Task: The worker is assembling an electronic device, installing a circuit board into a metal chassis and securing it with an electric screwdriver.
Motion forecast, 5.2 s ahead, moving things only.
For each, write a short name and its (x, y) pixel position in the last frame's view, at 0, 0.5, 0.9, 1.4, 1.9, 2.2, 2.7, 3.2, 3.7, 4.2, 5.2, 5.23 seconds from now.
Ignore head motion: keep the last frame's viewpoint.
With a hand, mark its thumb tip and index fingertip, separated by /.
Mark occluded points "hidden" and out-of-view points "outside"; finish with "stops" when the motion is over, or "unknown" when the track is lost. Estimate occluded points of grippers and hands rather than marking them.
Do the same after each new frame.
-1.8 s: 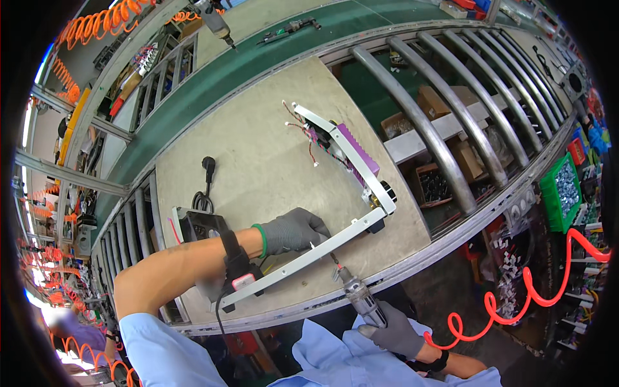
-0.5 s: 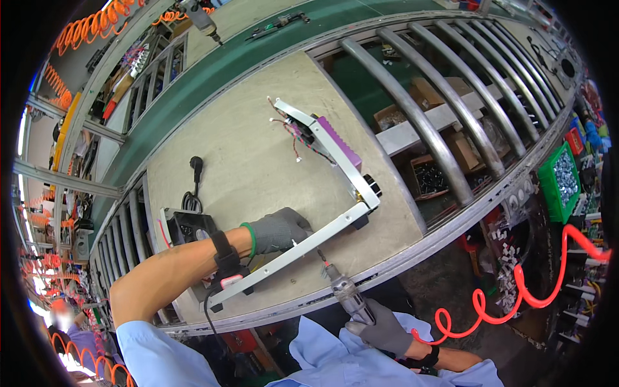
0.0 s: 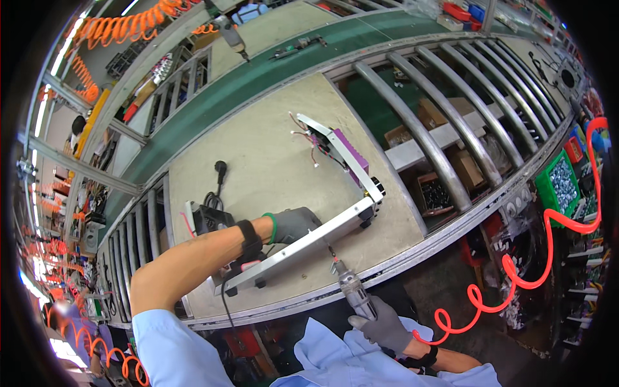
silver pneumatic screwdriver with red hose: (354, 291) (376, 300) (367, 306) (355, 321) (364, 321) (379, 306) (340, 312) (310, 317) (303, 316) (301, 317) (352, 314) (352, 315)
small white standoff: hidden (333, 265) (333, 265) (333, 265) (333, 265) (333, 263) (291, 265) (239, 265) hidden hidden hidden hidden
left hand: (320, 234)/(314, 233) (306, 277)/(304, 271) (307, 271)/(304, 265) (312, 278)/(319, 281) (331, 279)/(335, 282) (337, 263)/(331, 257) (281, 293)/(281, 285) (238, 249)/(241, 251) (260, 252)/(261, 255) (265, 253)/(262, 257) (307, 273)/(308, 271) (307, 274)/(310, 273)
right hand: (351, 320)/(358, 307) (374, 331)/(379, 314) (366, 336)/(374, 318) (356, 351)/(363, 329) (367, 353)/(370, 338) (375, 335)/(380, 320) (343, 347)/(350, 327) (311, 348)/(318, 328) (304, 350)/(313, 338) (302, 349)/(311, 341) (355, 345)/(364, 327) (354, 347)/(363, 328)

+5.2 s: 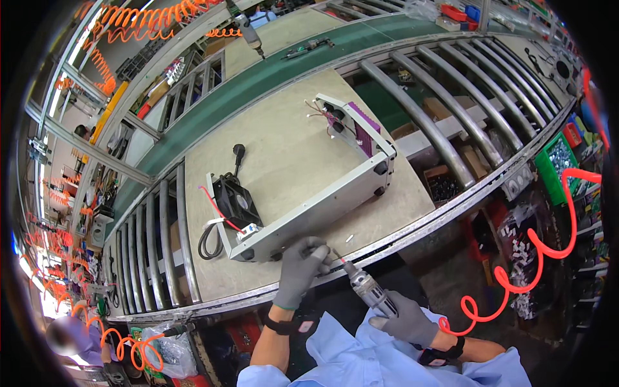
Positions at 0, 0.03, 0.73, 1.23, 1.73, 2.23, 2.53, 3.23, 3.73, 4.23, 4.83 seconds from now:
gray metal chassis with fan: (314, 214) (314, 214) (314, 214) (314, 214) (314, 214) (315, 219) (317, 223) (313, 226) (314, 230) (324, 211) (300, 195)
silver pneumatic screwdriver with red hose: (368, 288) (368, 288) (385, 289) (371, 280) (336, 286) (329, 287) (330, 289) (328, 290) (327, 289) (361, 297) (514, 230)
left hand: (322, 246)/(323, 245) (322, 247)/(325, 247) (353, 246)/(356, 252) (326, 253)/(329, 242) (266, 195)/(267, 198) (291, 225)/(289, 225) (295, 233)/(293, 235) (290, 233)/(287, 237) (282, 239)/(284, 237) (301, 191)/(290, 193) (270, 221)/(265, 215)
right hand: (371, 320)/(379, 304) (370, 322)/(378, 304) (388, 320)/(392, 302) (372, 310)/(377, 295) (336, 312)/(343, 300) (330, 314)/(334, 303) (332, 316)/(336, 304) (330, 317)/(332, 308) (328, 314)/(331, 308) (373, 326)/(372, 301) (501, 234)/(518, 230)

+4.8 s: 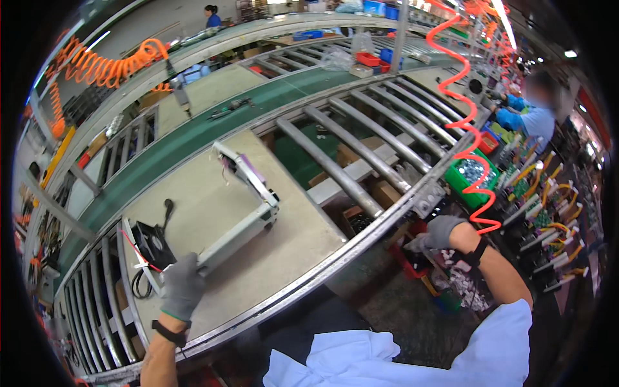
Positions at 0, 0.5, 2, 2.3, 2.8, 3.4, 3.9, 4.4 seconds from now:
gray metal chassis with fan: (224, 246) (229, 271) (230, 271) (233, 271) (242, 263) (237, 265) (242, 261) (246, 252)
silver pneumatic screwdriver with red hose: (430, 242) (434, 207) hidden hidden hidden hidden hidden hidden
left hand: (202, 270)/(197, 266) (232, 303)/(223, 290) (164, 310)/(156, 299) (182, 289)/(175, 281) (191, 280)/(190, 273) (200, 284)/(190, 274) (197, 282)/(191, 273) (177, 348)/(164, 342)
right hand: (417, 248)/(437, 240) (436, 210)/(441, 204) (211, 264)/(218, 262) (223, 261)/(225, 259) (244, 227)/(239, 229) (222, 236)/(221, 232) (246, 278)/(230, 260) (238, 285)/(226, 276)

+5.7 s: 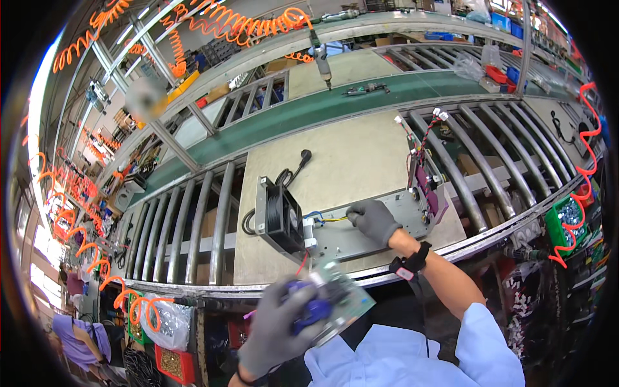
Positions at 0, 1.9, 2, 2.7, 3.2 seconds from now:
circuit board with blue capacitors: (327, 305) (359, 223) stops
left hand: (321, 323)/(313, 289) (352, 230)/(360, 214) (351, 231)/(360, 215) (367, 246)/(361, 210) (364, 245)/(360, 214)
right hand: (351, 214)/(352, 208) (388, 239)/(383, 223) (389, 239)/(383, 223) (388, 256)/(386, 226) (384, 256)/(383, 228)

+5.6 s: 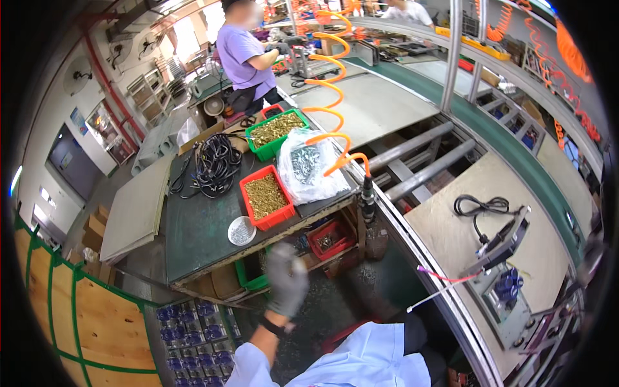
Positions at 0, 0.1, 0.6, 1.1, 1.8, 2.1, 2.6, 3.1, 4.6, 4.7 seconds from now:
pneumatic screwdriver with green collar and orange hose: hidden (561, 301) (533, 327) (531, 332) (522, 340) (525, 338) (520, 334) (519, 323) (531, 319) (530, 318)
round white dish of screws: (241, 230) (242, 232) (232, 232) (470, 330) (484, 330) stops
left hand: (301, 263)/(295, 253) (258, 242)/(243, 233) (238, 234)/(216, 222) (443, 345)/(465, 311) (458, 343)/(484, 318) (458, 344)/(482, 321) (459, 345)/(480, 323) (459, 346)/(479, 323) (459, 347)/(481, 317) (458, 347)/(481, 317)

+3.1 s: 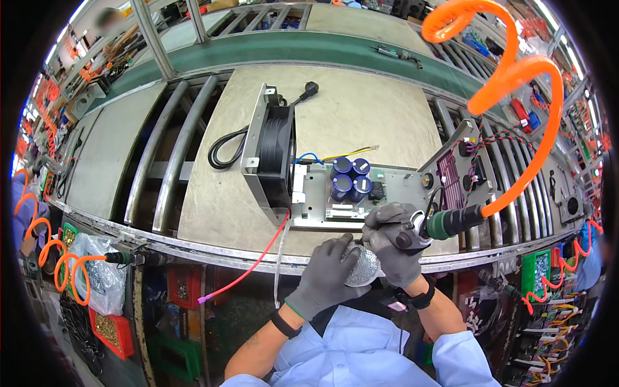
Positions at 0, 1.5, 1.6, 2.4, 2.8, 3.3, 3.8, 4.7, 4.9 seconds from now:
pneumatic screwdriver with green collar and orange hose: (406, 232) (419, 225) (416, 225) (456, 197) (442, 186) (450, 207) (398, 227) (350, 114) (349, 114)
right hand: (367, 241)/(379, 219) (373, 228)/(379, 206) (374, 231)/(382, 210) (418, 196)/(434, 175) (406, 191)/(419, 170) (401, 208)/(416, 189) (363, 230)/(371, 211) (324, 120)/(329, 112) (322, 119)/(327, 111)

